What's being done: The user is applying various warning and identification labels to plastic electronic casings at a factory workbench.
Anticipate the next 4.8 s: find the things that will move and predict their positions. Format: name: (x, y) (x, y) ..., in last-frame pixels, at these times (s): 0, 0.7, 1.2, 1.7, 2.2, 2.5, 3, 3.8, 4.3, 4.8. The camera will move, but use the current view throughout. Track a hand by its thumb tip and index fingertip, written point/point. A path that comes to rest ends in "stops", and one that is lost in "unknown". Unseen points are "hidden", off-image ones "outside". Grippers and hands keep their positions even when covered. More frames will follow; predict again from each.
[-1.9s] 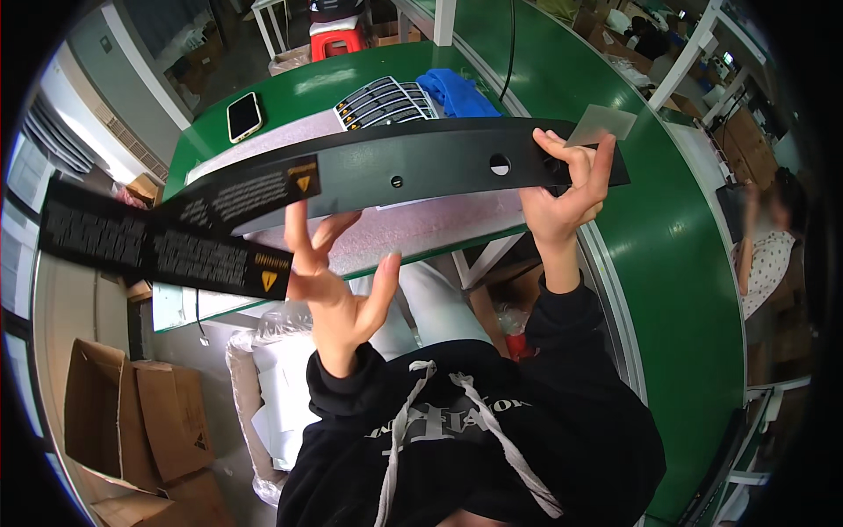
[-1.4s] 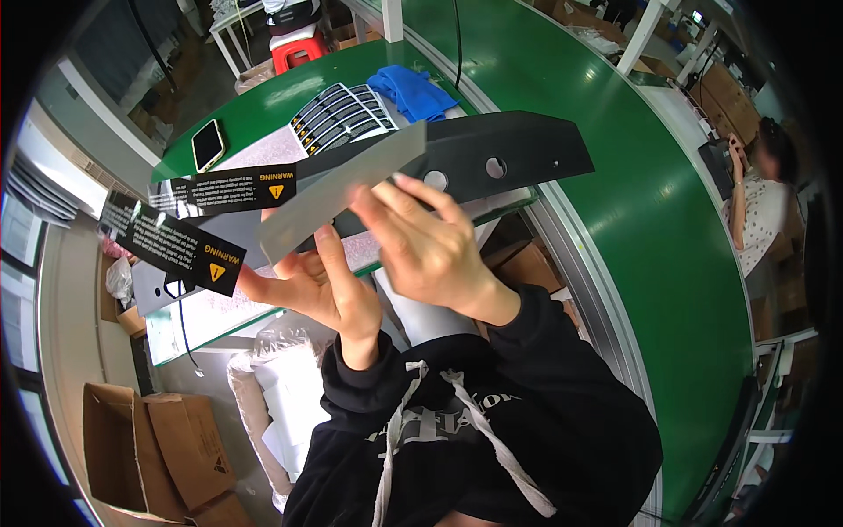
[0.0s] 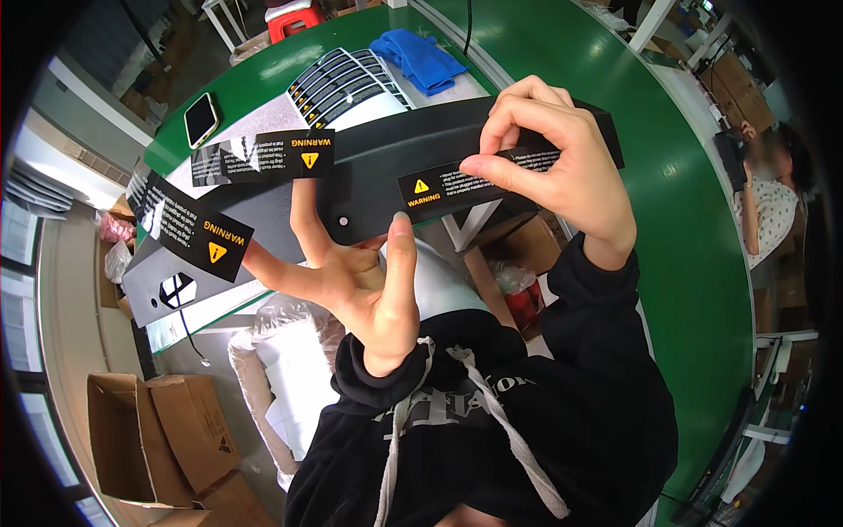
black plastic console casing: (362, 184) (369, 179) (369, 174) (371, 175) (369, 176) (401, 161) (365, 176) (397, 203) (638, 122) (629, 112)
black warning label: (477, 178) (486, 178) (475, 178) (474, 179) (473, 178) (490, 177) (473, 180) (493, 248) (629, 160) hidden
black warning label: (263, 157) (266, 160) (264, 164) (265, 163) (269, 162) (277, 151) (257, 174) (267, 241) (367, 114) (265, 157)
black warning label: (188, 227) (182, 221) (177, 223) (176, 220) (179, 218) (180, 209) (172, 239) (210, 347) (306, 109) (198, 173)
left hand: (402, 217)/(217, 233) (401, 204)/(225, 229) (398, 203)/(212, 227) (396, 206)/(212, 228) (402, 208)/(218, 219) (401, 207)/(220, 217) (397, 211)/(216, 238) (411, 250)/(281, 315) (428, 215)/(358, 196) (311, 226)/(240, 219)
right hand: (473, 174)/(497, 156) (520, 172)/(525, 131) (519, 162)/(527, 88) (519, 165)/(526, 82) (518, 162)/(528, 81) (627, 123)/(666, 106) (537, 186)/(536, 143) (439, 111)/(438, 139) (693, 144)/(678, 152) (656, 124)/(655, 119)

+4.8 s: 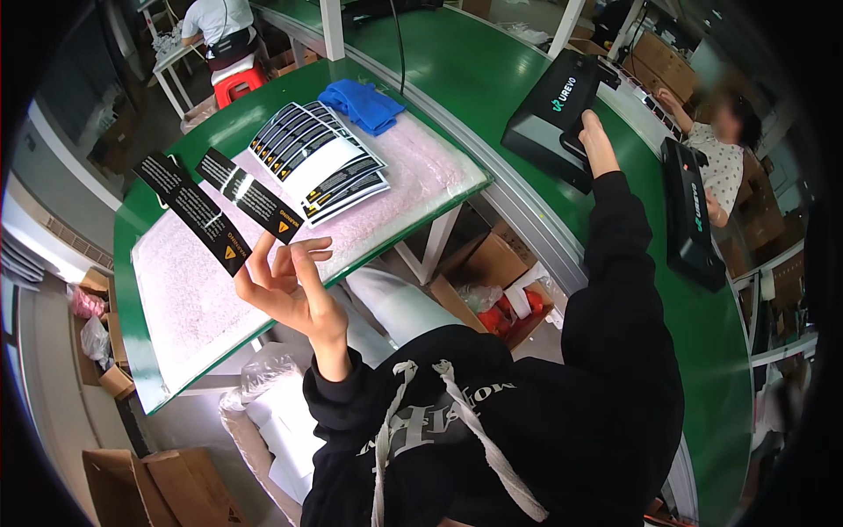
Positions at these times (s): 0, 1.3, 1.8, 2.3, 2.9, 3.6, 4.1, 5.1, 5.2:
black warning label: (250, 195) (328, 67) (139, 80) (156, 202) (166, 191) (169, 199) stops
black warning label: (192, 211) (220, 25) (263, 66) (296, 101) (302, 108) (303, 119) (303, 120) stops
left hand: (295, 253)/(233, 251) (215, 142)/(206, 84) (250, 142)/(240, 121) (259, 193)/(208, 133) (262, 187)/(241, 139) (259, 203)/(240, 162) (258, 205)/(247, 169) (255, 209)/(246, 179) (254, 211)/(247, 183)
right hand: (581, 119)/(580, 115) (315, 83)/(309, 60) (254, 115)/(212, 57) (236, 202)/(176, 187) (250, 193)/(182, 176) (254, 196)/(187, 183) stops

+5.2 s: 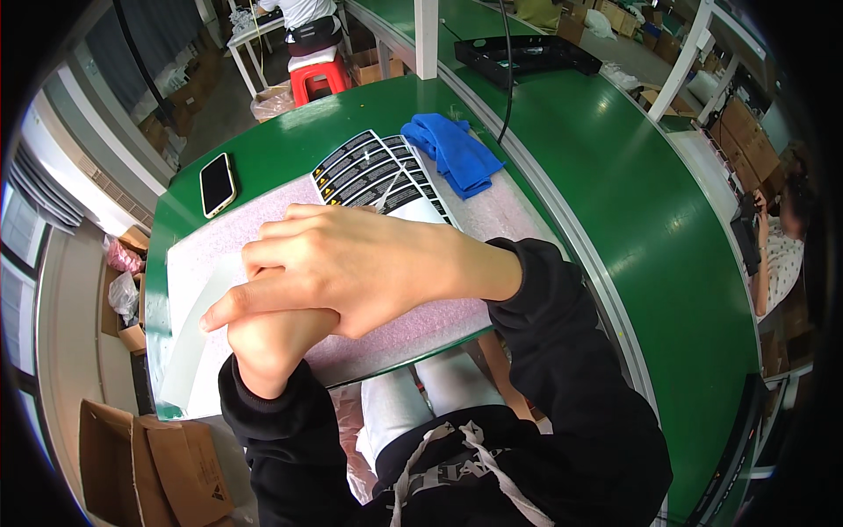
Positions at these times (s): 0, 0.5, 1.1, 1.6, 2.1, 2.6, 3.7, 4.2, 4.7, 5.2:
black plastic console casing: (527, 57) (527, 57) (527, 57) (527, 57) (548, 74) (565, 88) (451, 277) (357, 245) (372, 326) (376, 307)
black warning label: (192, 332) (199, 329) (198, 329) (487, 108) (558, 75) (535, 71) hidden (587, 234) (638, 296) (634, 234)
black warning label: (393, 184) (393, 184) (393, 186) (395, 198) hidden hidden (85, 281) (82, 281) (237, 446) (232, 339)
left hand: (306, 291)/(299, 262) (311, 294)/(302, 256) (308, 295)/(305, 270) (375, 270)/(371, 223) (367, 268)/(358, 216) (375, 266)/(362, 177) (276, 361)/(140, 260) (168, 366)/(144, 340) (381, 466)/(258, 456) (393, 379)/(275, 344)
right hand: (310, 315)/(215, 329) (312, 315)/(222, 327) (310, 316)/(219, 329) (604, 2)/outside (524, 106)/(560, 85) (523, 111)/(545, 82) (681, 180)/(755, 165) (536, 211)/(597, 217) (533, 291)/(576, 283) (578, 296)/(595, 256)

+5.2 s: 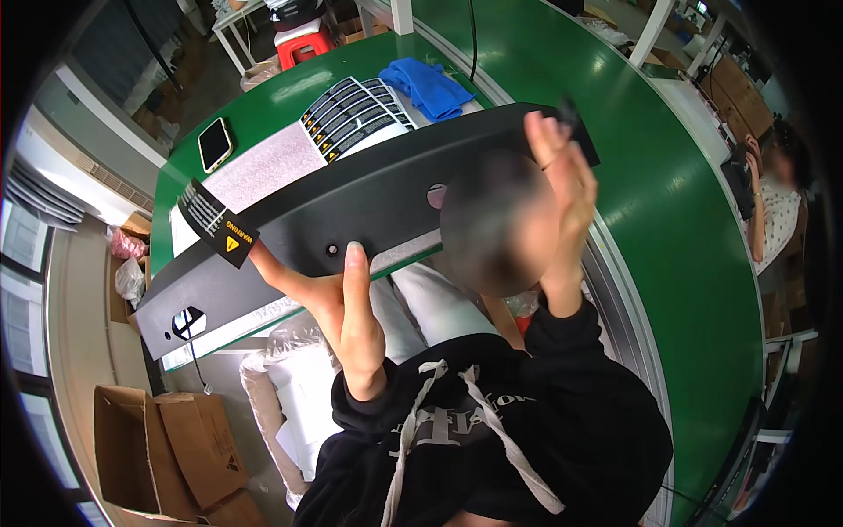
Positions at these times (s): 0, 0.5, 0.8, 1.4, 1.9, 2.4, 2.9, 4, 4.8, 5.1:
black plastic console casing: (345, 211) (341, 225) (343, 227) (344, 227) (342, 224) (350, 223) (354, 211) (540, 208) (644, 144) (626, 144)
black warning label: (569, 119) (473, 167) (446, 195) (442, 211) (435, 211) (434, 211) (463, 199) (572, 324) hidden hidden
black warning label: (217, 223) (226, 205) (230, 207) (236, 207) (226, 208) (227, 207) (229, 206) hidden (352, 124) (336, 129)
left hand: (350, 253)/(254, 234) (388, 268)/(251, 228) (395, 271)/(249, 234) (393, 252)/(257, 228) (386, 245)/(257, 224) (379, 245)/(249, 225) (372, 256)/(263, 226) (511, 243)/(264, 68) (383, 202)/(347, 150) (357, 210)/(335, 161)
right hand: (529, 185)/(530, 138) (512, 145)/(498, 128) (438, 200)/(458, 174) (442, 213)/(462, 187) (501, 184)/(505, 150) (489, 188)/(503, 139) (410, 253)/(401, 216) (639, 252)/(651, 213) (686, 173)/(667, 194) (666, 167)/(653, 187)

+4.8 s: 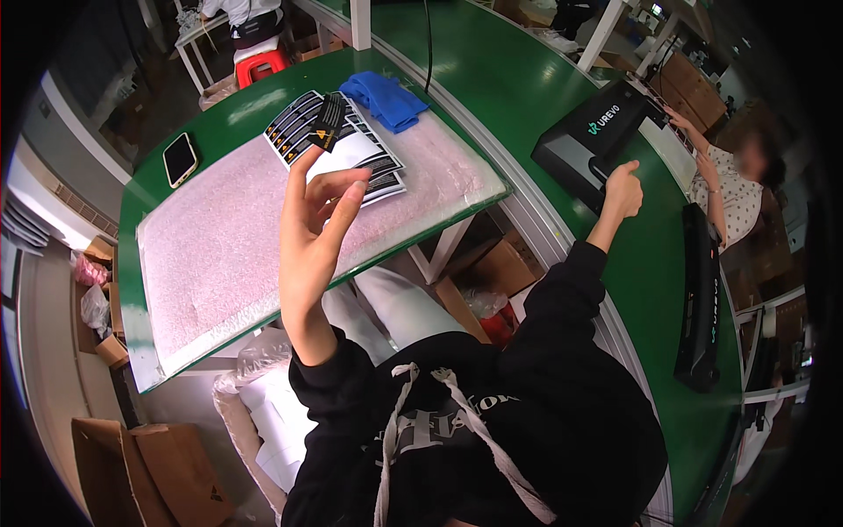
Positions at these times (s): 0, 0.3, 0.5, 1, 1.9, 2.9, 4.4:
black plastic console casing: (595, 140) (578, 141) (580, 141) (586, 151) (586, 151) (586, 151) hidden
black warning label: (328, 121) (313, 125) (303, 140) (300, 74) (322, 27) hidden (222, 47)
partly used warning label sheet: hidden hidden hidden hidden (315, 128) (276, 47) (315, 124)
left hand: (357, 194)/(322, 147) (333, 202)/(310, 157) (321, 207)/(304, 162) (255, 112)/(263, 85) (283, 128)/(274, 137) (267, 40)/(267, 42) (171, 49)/(230, 19)
right hand: (637, 162)/(620, 184) (618, 159)/(606, 180) (612, 152)/(609, 171) (331, 59)/(328, 51) (340, 38)/(340, 17) (281, 34)/outside (266, 26)/outside

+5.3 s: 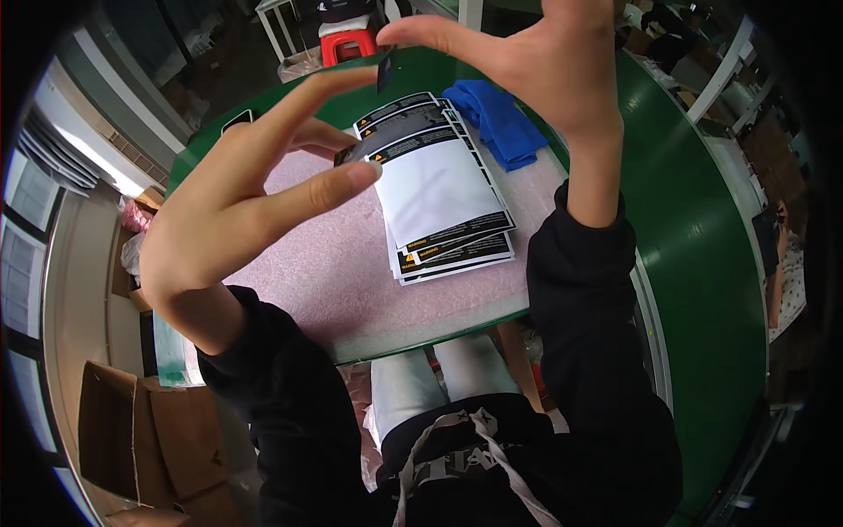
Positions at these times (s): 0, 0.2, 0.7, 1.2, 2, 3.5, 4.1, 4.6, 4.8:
black warning label: (191, 28) (173, 32) (185, 83) (188, 90) (183, 96) (198, 89) (205, 90) stops
black warning label: (389, 137) (376, 182) (354, 282) (345, 296) (357, 318) (406, 297) stops
black warning label: (386, 70) hidden hidden hidden (418, 192) (431, 183) stops
left hand: (360, 160)/(347, 56) (371, 234)/(378, 137) (373, 221)/(358, 124) (371, 217)/(359, 136) (391, 255)/(385, 169) (428, 261)/(408, 181) (429, 258)/(404, 180) unknown

